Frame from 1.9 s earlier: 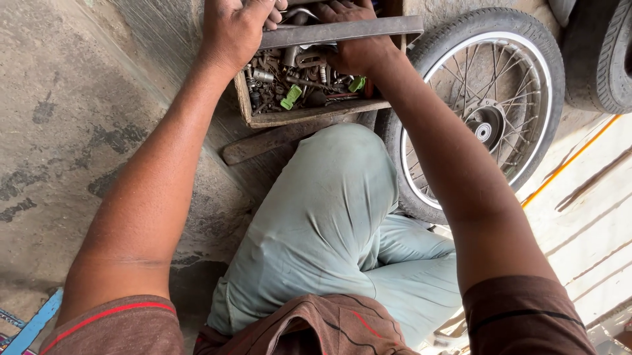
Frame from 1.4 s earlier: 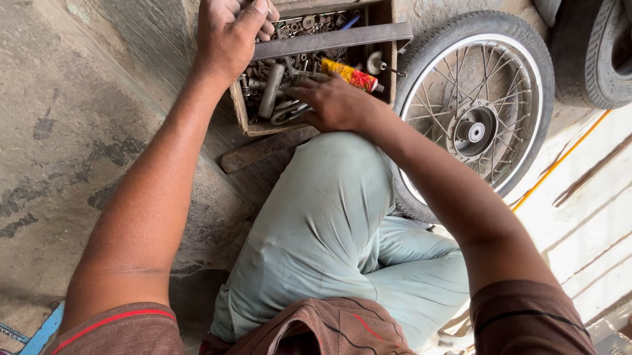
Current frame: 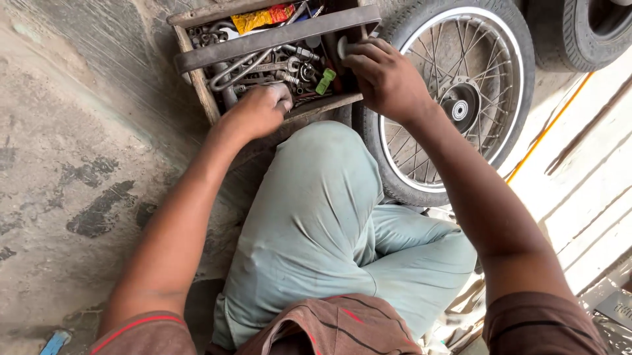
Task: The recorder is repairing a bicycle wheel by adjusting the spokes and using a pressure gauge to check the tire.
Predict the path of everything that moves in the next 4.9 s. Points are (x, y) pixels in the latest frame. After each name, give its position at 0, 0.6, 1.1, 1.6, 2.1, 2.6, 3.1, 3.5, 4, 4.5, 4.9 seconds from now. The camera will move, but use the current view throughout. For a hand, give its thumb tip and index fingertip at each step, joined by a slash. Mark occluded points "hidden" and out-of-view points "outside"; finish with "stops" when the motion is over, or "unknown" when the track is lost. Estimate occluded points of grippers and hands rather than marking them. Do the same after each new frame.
grey grinding stone on a shaft: (344, 47) (344, 47) (344, 47) (344, 47) (344, 47) (344, 47) (343, 49) (330, 65) (238, 78) hidden hidden
bunch of metal socket wrenches: (237, 71) (262, 61) (238, 77) (243, 76) (241, 69) (240, 72) (242, 72) (240, 71) (242, 71) (235, 85) (235, 84)
left hand: (289, 100)/(288, 101) (274, 66)/(277, 60) (222, 76)/(225, 76) (235, 73)/(235, 76) (231, 76)/(232, 78) (232, 77)/(233, 77) (229, 77)/(229, 79) (226, 77)/(228, 78) stops
right hand: (352, 71)/(344, 59) (326, 76)/(315, 55) (315, 89)/(316, 49) (292, 100)/(299, 72) (349, 82)/(335, 67) (318, 91)/(303, 76) (362, 50)/(363, 45) (342, 75)/(340, 79) (321, 82)/(310, 60) (319, 73)/(312, 53) (312, 76)/(311, 67)

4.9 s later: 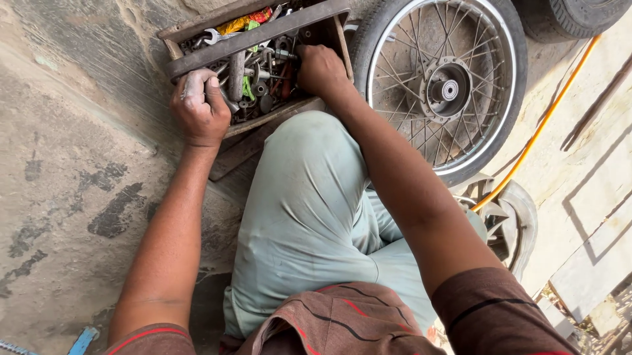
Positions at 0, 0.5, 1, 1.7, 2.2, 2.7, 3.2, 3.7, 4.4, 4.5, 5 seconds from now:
bunch of metal socket wrenches: (223, 77) (201, 47) stops
small metal valve tool: hidden (379, 120) (425, 134) (405, 127) (397, 131) (395, 131) (385, 132) (383, 131) (386, 134) (391, 135) (389, 138)
left hand: (213, 75)/(213, 75) (283, 67)/(285, 69) (390, 132)/(388, 135) (366, 134)/(365, 127) (363, 141)/(365, 134) (363, 130)/(360, 128) (368, 127)/(364, 125) (378, 126)/(366, 114) (364, 127)/(359, 132) (366, 130)/(360, 134) (355, 132)/(353, 136)
right hand: (302, 66)/(300, 58) (384, 126)/(386, 119) (431, 139)/(430, 132) (406, 125)/(403, 117) (397, 129)/(398, 123) (397, 128)/(396, 128) (391, 127)/(391, 128) (387, 127)/(387, 129) (389, 127)/(390, 130) (390, 131)/(390, 130) (387, 135)/(388, 133)

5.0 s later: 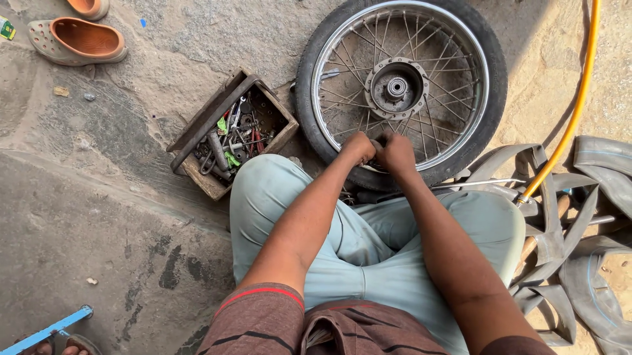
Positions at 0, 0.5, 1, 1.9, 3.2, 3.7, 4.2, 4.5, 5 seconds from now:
right hand: (373, 142)/(378, 140) (374, 145)/(378, 144) (375, 147)/(377, 144) (375, 146)/(377, 146) (374, 150)/(378, 148) (376, 148)/(377, 143) (376, 150)/(374, 141) (371, 156)/(376, 149) (372, 154)/(376, 152)

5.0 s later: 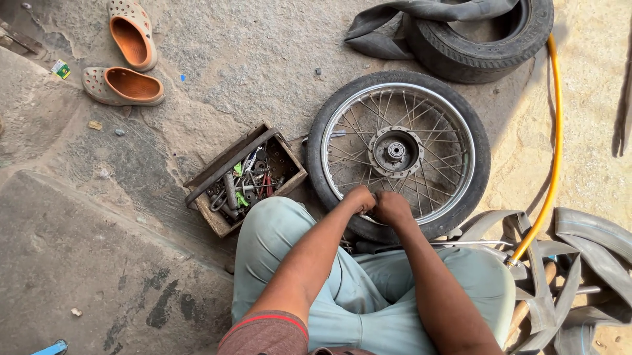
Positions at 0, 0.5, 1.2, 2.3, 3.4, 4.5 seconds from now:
spoked wheel with tire: (399, 156) (399, 156) (399, 156) (399, 156) (392, 164) (401, 186)
yellow air hose with metal nozzle: (546, 209) (546, 209) (546, 209) (546, 209) (546, 209) (546, 244)
left hand: (369, 207)/(366, 209) (370, 210)/(365, 211) (368, 210)/(366, 212) (367, 202)/(362, 204) (372, 199)/(366, 193) (340, 197)/(341, 187)
right hand: (374, 202)/(377, 200) (377, 199)/(375, 195) (375, 199)/(379, 198) (370, 189)/(373, 192) (476, 198)/(464, 200) (504, 264)/(511, 272)

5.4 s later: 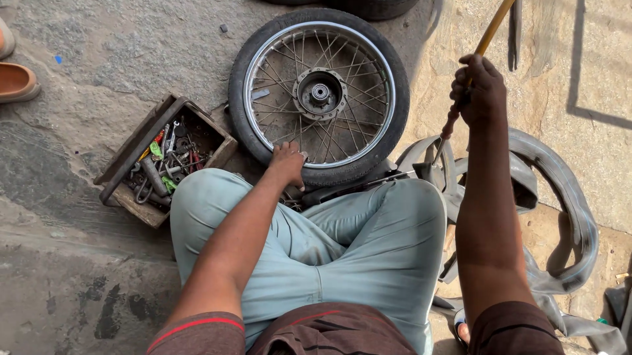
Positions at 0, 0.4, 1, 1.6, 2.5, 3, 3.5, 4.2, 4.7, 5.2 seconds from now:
yellow air hose with metal nozzle: (478, 59) (432, 38) (374, 64) (341, 105) (344, 84) (344, 83) (329, 87) (332, 88) (334, 84) (374, 119)
left hand: (301, 189)/(302, 158) (301, 189)/(303, 157) (295, 190)/(306, 142) (299, 188)/(309, 147) (299, 174)/(306, 157) (297, 184)/(305, 159) (293, 193)/(300, 168) (282, 191)/(293, 153) (285, 185)/(289, 146) (292, 158)/(294, 152)
right hand: (476, 56)/(463, 61) (427, 37)/(425, 42) (367, 51)/(361, 62) (350, 59)/(347, 71) (341, 64)/(341, 71) (336, 73)/(336, 79) (322, 95)/(323, 94) (324, 103)/(334, 97) (318, 101)/(336, 89) unknown

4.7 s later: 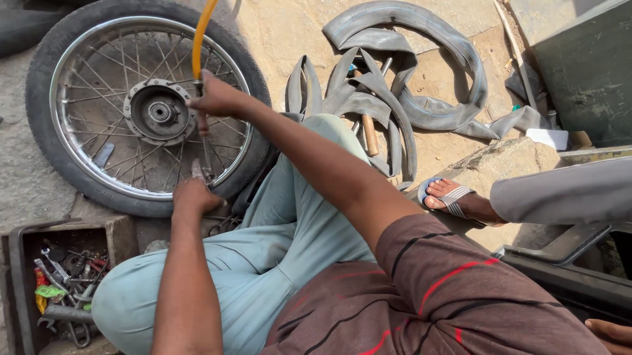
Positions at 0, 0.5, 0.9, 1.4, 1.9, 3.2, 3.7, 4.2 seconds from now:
yellow air hose with metal nozzle: (196, 64) (257, 77) (266, 80) (256, 78) (257, 92) (271, 68) (247, 119) hidden
left hand: (218, 201)/(193, 161) (207, 170)/(204, 162) (216, 172)/(207, 167) (206, 185)/(206, 169) (214, 177)/(212, 171) unknown

